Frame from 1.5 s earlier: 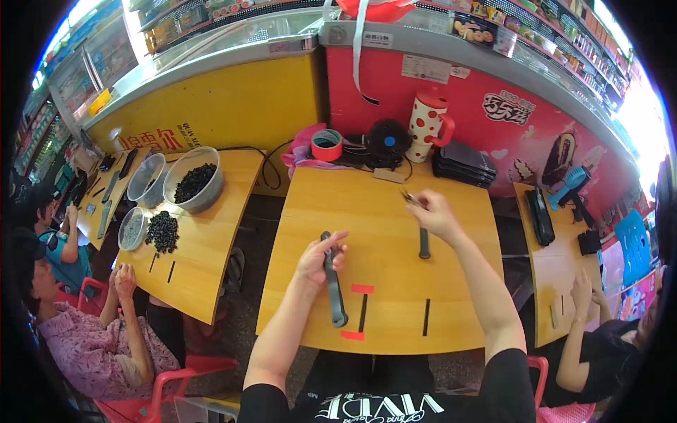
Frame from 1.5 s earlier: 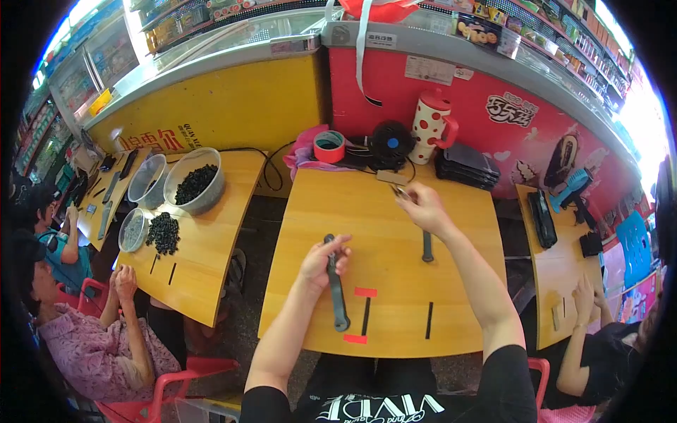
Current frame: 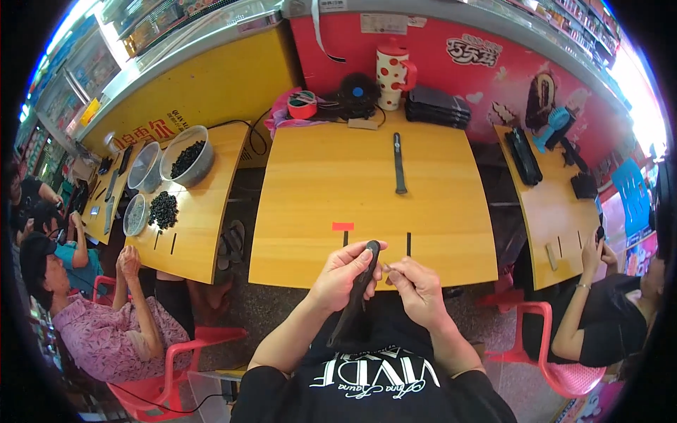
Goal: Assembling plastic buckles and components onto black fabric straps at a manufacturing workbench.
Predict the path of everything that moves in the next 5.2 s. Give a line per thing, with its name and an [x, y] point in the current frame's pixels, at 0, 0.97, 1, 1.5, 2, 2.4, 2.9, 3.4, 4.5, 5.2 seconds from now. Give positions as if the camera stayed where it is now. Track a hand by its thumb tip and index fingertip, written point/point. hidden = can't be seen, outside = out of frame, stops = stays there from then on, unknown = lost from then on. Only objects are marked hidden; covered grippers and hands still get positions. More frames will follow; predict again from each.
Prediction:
stack of black fabric straps: [355, 295] [362, 313] [362, 314] [368, 295] [374, 290] [383, 283] [382, 283] [384, 278] [385, 281] [370, 309]
small metal pry tool: [386, 269] [388, 277] [388, 277] [389, 281] [391, 289] [391, 289] hidden hidden hidden hidden
left hand: [367, 250]/[383, 246] [374, 275]/[388, 272] [374, 275]/[388, 272] [379, 282]/[387, 282] [381, 293]/[380, 296] [378, 286]/[375, 280] [376, 287]/[381, 275] [373, 284]/[375, 266] [380, 284]/[384, 266] [386, 278]/[397, 284]
right hand: [393, 272]/[388, 266] [402, 291]/[396, 275] [403, 292]/[396, 275] [399, 298]/[399, 276] [398, 292]/[397, 281] [394, 289]/[401, 282] [383, 290]/[392, 291] [391, 282]/[402, 288] [397, 285]/[408, 292] [395, 286]/[411, 289]

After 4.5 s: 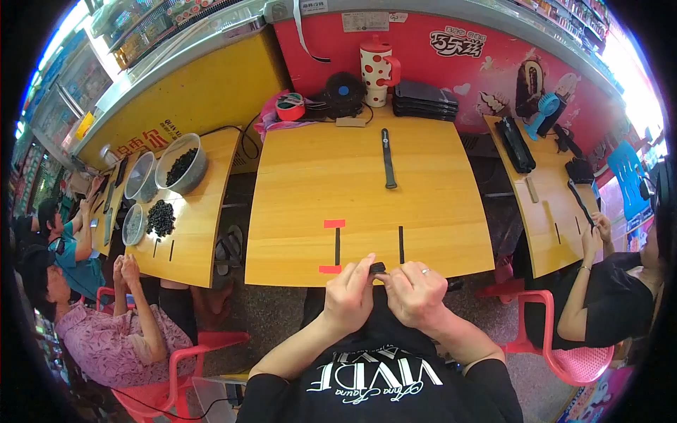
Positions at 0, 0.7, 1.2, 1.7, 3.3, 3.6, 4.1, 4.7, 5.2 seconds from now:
stack of black fabric straps: [374, 272] [361, 301] [364, 307] [361, 302] [310, 203] [336, 212] [351, 199] [291, 208] [291, 198]
black fabric strap with buckle: hidden hidden hidden hidden [383, 227] [363, 148] [358, 136] [351, 109] [410, 140]
left hand: [370, 276]/[372, 256] [376, 269]/[388, 275] [367, 264]/[381, 266] [378, 266]/[388, 275] [310, 140]/[334, 148] [377, 174]/[373, 178] [360, 157]/[355, 166] [307, 157]/[291, 149] [418, 169]/[421, 184]
right hand: [387, 275]/[398, 282] [385, 276]/[401, 279] [383, 277]/[404, 281] [393, 277]/[401, 275] [407, 184]/[415, 183] [370, 107]/[380, 108] [363, 106]/[371, 110] [377, 73]/[391, 79] [405, 102]/[416, 107]

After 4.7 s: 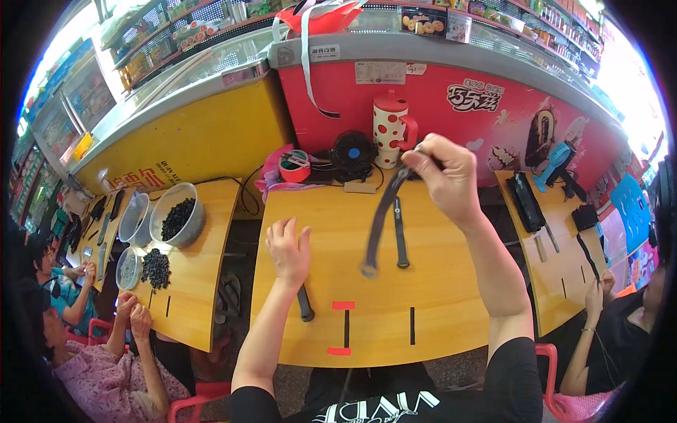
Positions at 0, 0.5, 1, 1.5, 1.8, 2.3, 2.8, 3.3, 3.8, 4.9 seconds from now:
stack of black fabric straps: [298, 288] [298, 277] [298, 277] [298, 277] [298, 277] [298, 282] [288, 305] [351, 388] hidden [373, 355]
black fabric strap with buckle: [380, 217] [429, 219] [421, 227] [422, 232] [425, 223] stops
small metal pry tool: hidden hidden hidden hidden hidden [435, 177] [416, 309] [380, 345] [390, 350] [388, 345]
left hand: [314, 229]/[296, 218] [434, 246]/[435, 261] [430, 260]/[417, 260] [430, 257]/[412, 223] [440, 253]/[421, 222] [299, 246]/[276, 246] [293, 259]/[295, 254] [358, 342]/[377, 332] unknown
right hand: [405, 156]/[420, 164] [422, 170]/[433, 175] [407, 197]/[415, 201] [406, 196]/[414, 196] [415, 192]/[420, 194] [435, 182]/[436, 183] [416, 295]/[412, 295] [389, 352]/[390, 348] [400, 355]/[401, 352] [398, 353]/[394, 343]

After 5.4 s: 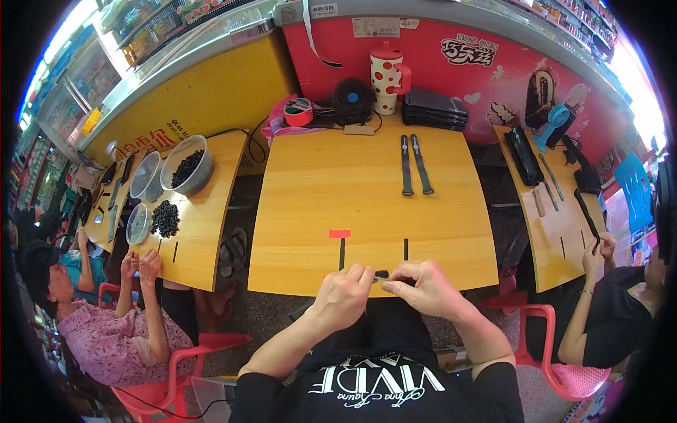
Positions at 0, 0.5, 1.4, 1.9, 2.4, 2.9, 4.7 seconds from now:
stack of black fabric straps: [377, 276] [359, 279] [364, 276] [370, 271] [377, 303] [365, 293] [290, 212]
black fabric strap with buckle: hidden hidden hidden hidden [390, 269] [383, 285] [407, 200]
small metal pry tool: [383, 279] [386, 264] [386, 264] [392, 273] [398, 282] [404, 291] hidden
left hand: [368, 281]/[372, 273] [364, 270]/[376, 266] [371, 272]/[380, 268] [377, 277]/[383, 267] [377, 263]/[393, 263] [353, 236]/[372, 242] [395, 237]/[396, 242]
right hand: [388, 285]/[393, 285] [389, 271]/[392, 270] [394, 267]/[395, 268] [388, 269]/[403, 272] [389, 274]/[408, 276] [386, 300]/[409, 295] [422, 153]/[431, 169]

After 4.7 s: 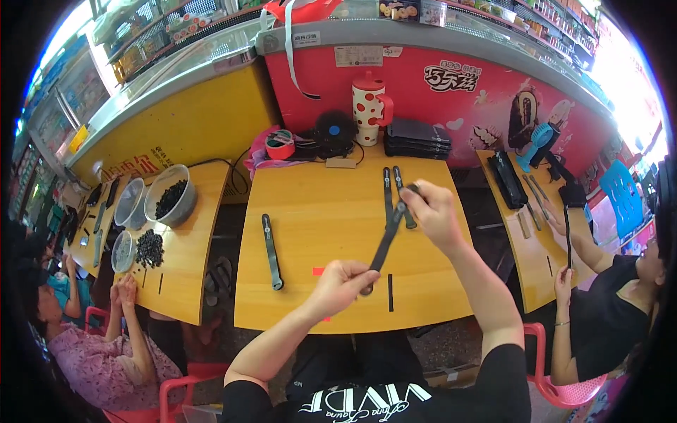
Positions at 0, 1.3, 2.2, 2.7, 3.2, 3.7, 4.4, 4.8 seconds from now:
stack of black fabric straps: [271, 252] [271, 252] [266, 254] [290, 284] [344, 339] [343, 346] [345, 317] [347, 313]
black fabric strap with buckle: [387, 239] [366, 197] stops
small metal pry tool: hidden hidden hidden [400, 250] [366, 300] [364, 308] [362, 314] [363, 315]
left hand: [376, 276]/[378, 280] [352, 218]/[346, 206] [271, 238]/[260, 237] [287, 254]/[296, 247] [347, 304]/[363, 300] [344, 309]/[363, 305] [349, 312]/[360, 312] [349, 315]/[356, 316]
right hand: [402, 192]/[411, 208] [383, 171]/[386, 171] [405, 213]/[396, 200] [404, 258]/[397, 253] [377, 310]/[373, 301] [374, 319]/[372, 313] stops

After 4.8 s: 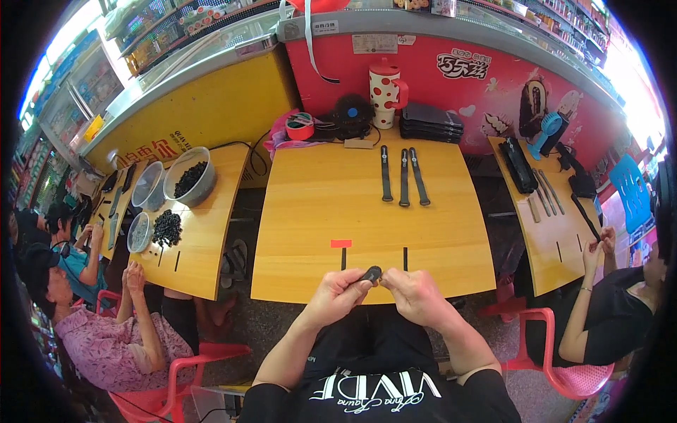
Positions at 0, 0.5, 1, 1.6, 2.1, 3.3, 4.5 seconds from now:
stack of black fabric straps: [366, 278] [365, 283] [366, 272] [369, 269] [358, 279] [363, 273] [346, 303]
small metal pry tool: [381, 280] hidden hidden hidden [379, 267] [376, 275] hidden
left hand: [368, 281]/[374, 283] [364, 288]/[358, 287] [358, 274]/[354, 274] [367, 274]/[364, 269] [361, 266]/[373, 268] [365, 274]/[368, 269] [356, 266]/[368, 262]
right hand: [388, 284]/[388, 282] [384, 290]/[391, 290] [374, 283]/[383, 282] [383, 283]/[388, 282] [386, 275]/[392, 280] [376, 281]/[387, 283] [375, 273]/[381, 273]

